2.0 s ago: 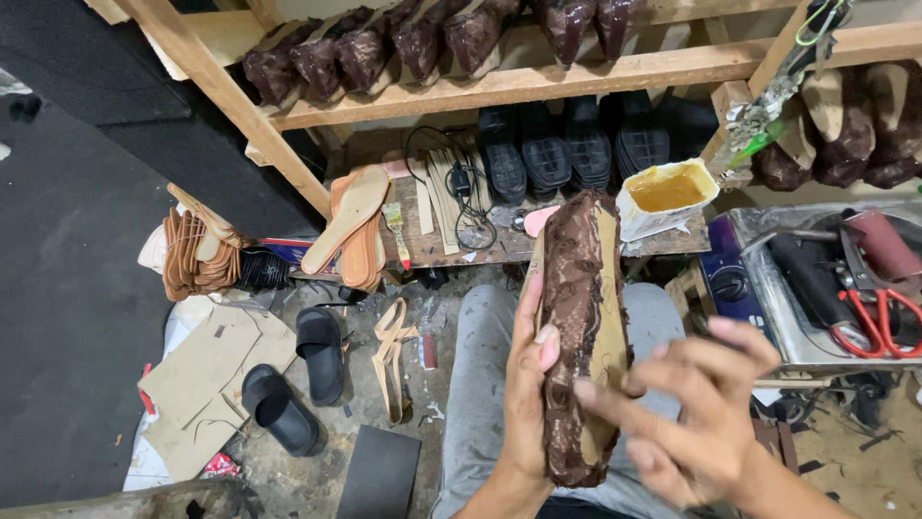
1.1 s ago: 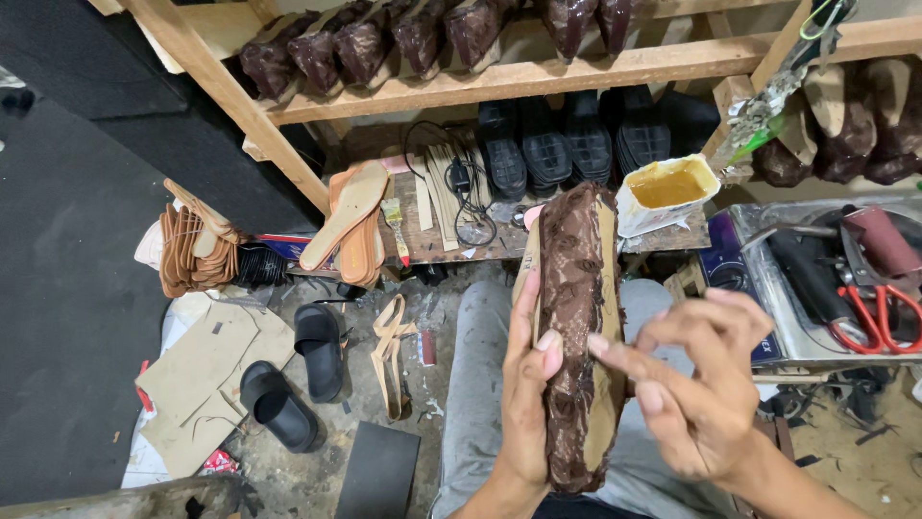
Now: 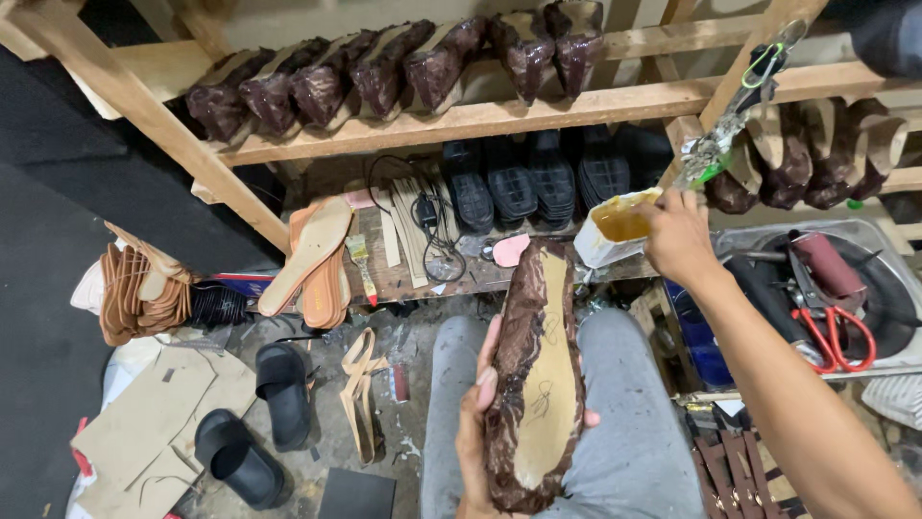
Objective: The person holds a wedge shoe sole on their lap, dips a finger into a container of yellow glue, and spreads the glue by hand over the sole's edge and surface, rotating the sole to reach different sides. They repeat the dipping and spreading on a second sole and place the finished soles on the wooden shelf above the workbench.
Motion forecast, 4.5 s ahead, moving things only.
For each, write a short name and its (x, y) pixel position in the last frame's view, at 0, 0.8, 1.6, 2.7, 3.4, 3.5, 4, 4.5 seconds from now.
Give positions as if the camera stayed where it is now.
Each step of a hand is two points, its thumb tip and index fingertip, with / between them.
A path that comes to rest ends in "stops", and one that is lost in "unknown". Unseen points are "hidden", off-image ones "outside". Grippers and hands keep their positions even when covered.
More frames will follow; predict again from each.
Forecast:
brown wedge shoe sole with tan centre: (537, 378) (549, 375) (566, 391) (571, 398) (598, 383) (593, 369) (527, 372) (540, 354)
left hand: (484, 374)/(507, 311) (514, 393)/(504, 308) (524, 399)/(525, 320) (532, 405)/(528, 322) (519, 440)/(549, 325) (580, 453)/(536, 328) (571, 433)/(470, 355) (593, 401)/(503, 355)
right hand: (647, 226)/(613, 199) (632, 461)/(568, 381) (640, 495)/(580, 421) (631, 498)/(584, 441) (741, 269)/(679, 231) (733, 276)/(674, 245) (644, 242)/(626, 199) (653, 244)/(627, 240)

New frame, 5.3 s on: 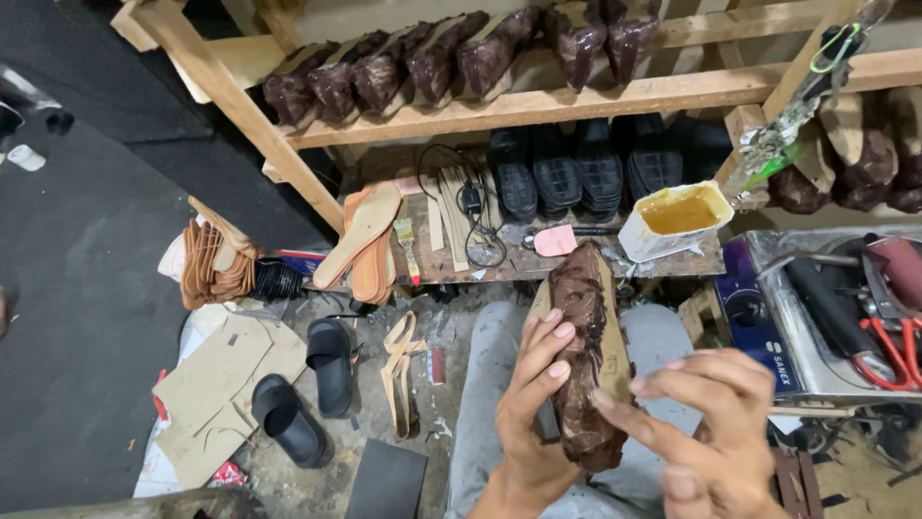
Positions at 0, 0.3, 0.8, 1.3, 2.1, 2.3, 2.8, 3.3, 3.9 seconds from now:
brown wedge shoe sole with tan centre: (583, 358) (585, 362) (558, 353) (563, 333) (582, 356) (583, 360) (583, 364) stops
left hand: (626, 410)/(563, 368) (629, 417)/(566, 372) (609, 398)/(532, 347) (608, 382)/(538, 334) (627, 417)/(566, 365) (626, 419)/(569, 370) (621, 427)/(573, 371) (623, 426)/(574, 368) (624, 426)/(570, 360)
right hand: (665, 439)/(614, 374) (675, 448)/(615, 384) (717, 218)/(689, 196) (698, 233)/(678, 230) (688, 432)/(624, 368) (702, 448)/(626, 383) (692, 451)/(622, 393) (682, 449)/(614, 394) (668, 444)/(614, 384)

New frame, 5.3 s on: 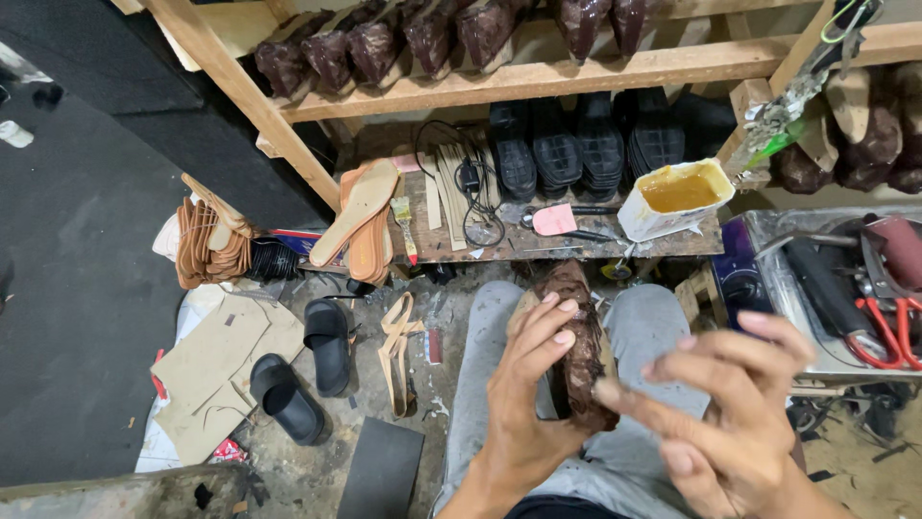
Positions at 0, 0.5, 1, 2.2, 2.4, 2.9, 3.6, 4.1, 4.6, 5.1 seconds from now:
brown wedge shoe sole with tan centre: (578, 347) (573, 342) (572, 341) (578, 351) (583, 361) (558, 386) (567, 388) (505, 314) (500, 311) (581, 332)
left hand: (617, 406)/(567, 337) (613, 405)/(567, 345) (606, 401)/(570, 352) (620, 416)/(567, 356) (608, 434)/(546, 325) (491, 354)/(589, 319) (507, 367)/(545, 317) (514, 336)/(464, 271) (534, 352)/(466, 274) (622, 388)/(552, 292)
right hand: (663, 439)/(613, 385) (665, 438)/(617, 388) (681, 424)/(625, 379) (688, 410)/(620, 387) (713, 447)/(631, 389) (744, 415)/(804, 268) (731, 471)/(842, 335) (731, 212)/(750, 149) (707, 212)/(682, 200) (682, 390)/(593, 316)

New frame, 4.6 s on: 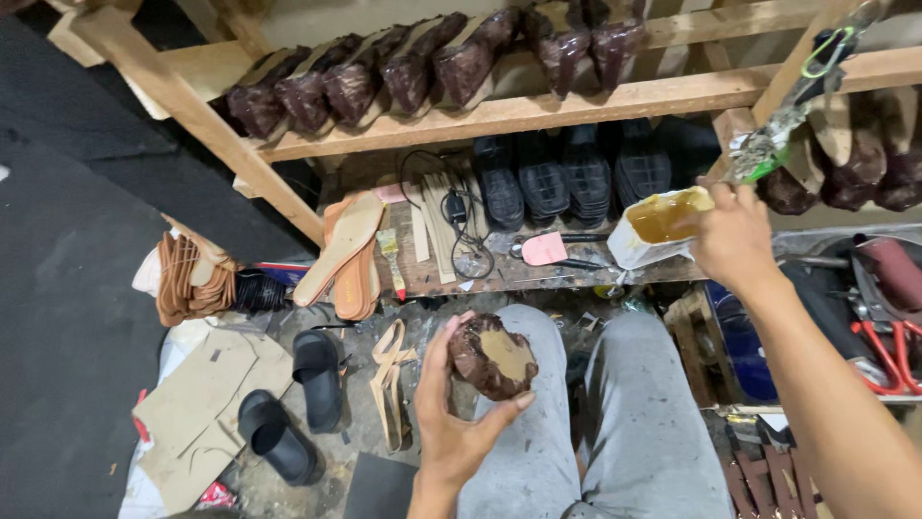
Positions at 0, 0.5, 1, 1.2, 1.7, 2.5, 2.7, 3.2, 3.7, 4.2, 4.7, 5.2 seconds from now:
brown wedge shoe sole with tan centre: (493, 356) (578, 384) (598, 407) (599, 419) (609, 444) (603, 470) (603, 475) (600, 476) (597, 474) (597, 471) stops
left hand: (530, 398)/(455, 318) (623, 441)/(545, 345) (639, 469)/(562, 344) (640, 485)/(566, 349) (645, 504)/(582, 367) (627, 517)/(590, 386) (622, 517)/(591, 389) (606, 508)/(566, 347) (602, 501)/(565, 349) (616, 508)/(572, 355) (620, 502)/(573, 362) (620, 507)/(573, 366)
right hand: (697, 237)/(672, 225) (688, 463)/(589, 372) (690, 476)/(611, 376) (677, 468)/(609, 379) (681, 478)/(616, 390) (668, 490)/(611, 402) (657, 483)/(613, 403) (657, 491)/(613, 401) (646, 486)/(613, 423) (666, 481)/(628, 419) (671, 470)/(637, 413) (679, 456)/(639, 403)

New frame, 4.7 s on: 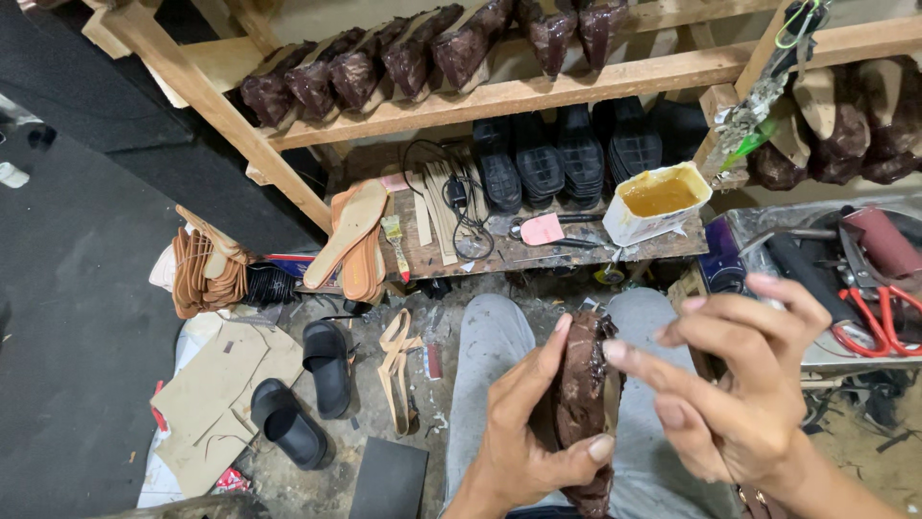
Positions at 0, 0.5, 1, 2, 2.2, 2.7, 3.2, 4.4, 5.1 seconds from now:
brown wedge shoe sole with tan centre: (585, 412) (584, 410) (587, 411) (558, 412) (557, 413) (574, 406) (571, 406) (544, 408) (509, 385)
left hand: (609, 440)/(564, 317) (609, 444)/(565, 320) (607, 451)/(567, 329) (505, 410)/(564, 325) (503, 411)/(561, 325) (561, 430)/(563, 318) (558, 421)/(556, 315) (489, 396)/(551, 319) (445, 332)/(527, 315)
right hand: (650, 397)/(619, 350) (658, 386)/(621, 342) (657, 380)/(623, 339) (714, 400)/(664, 341) (680, 409)/(642, 348) (625, 402)/(606, 349) (629, 402)/(602, 350) (624, 420)/(603, 373) (725, 269)/(754, 215)

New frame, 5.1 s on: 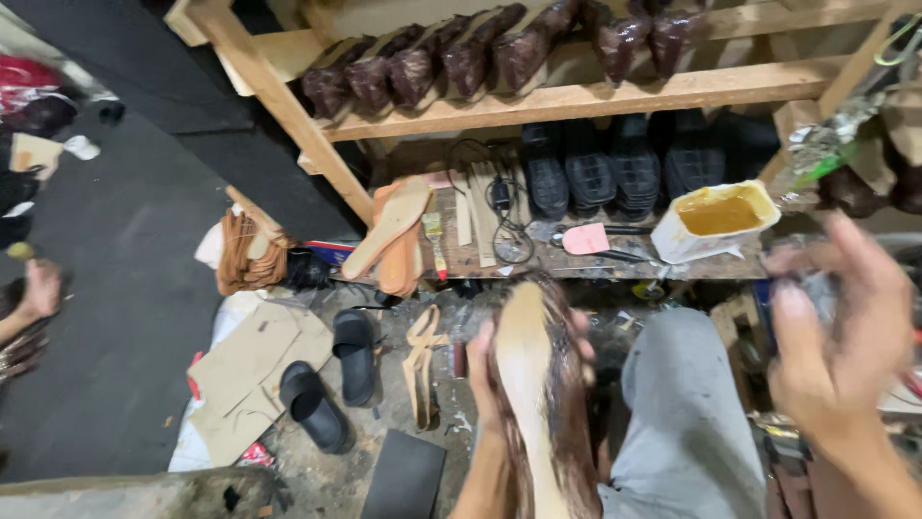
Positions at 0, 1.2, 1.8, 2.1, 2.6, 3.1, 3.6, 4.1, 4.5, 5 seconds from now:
brown wedge shoe sole with tan centre: (542, 396) (623, 404) (633, 426) (628, 425) (630, 427) (631, 431) stops
left hand: (480, 336)/(566, 327) (597, 403)/(589, 321) (600, 418)/(599, 335) (594, 412)/(598, 329) (594, 410)/(605, 328) (587, 402)/(605, 327) (585, 404)/(601, 328) (602, 422)/(609, 334) (602, 418)/(611, 342) (592, 426)/(611, 344)
right hand: (791, 301)/(831, 246) (723, 414)/(638, 328) (705, 421)/(657, 342) (703, 433)/(660, 363) (696, 448)/(653, 371) (686, 461)/(644, 388) (677, 470)/(646, 410) (694, 438)/(662, 382) (700, 435)/(661, 379) (723, 421)/(684, 360)

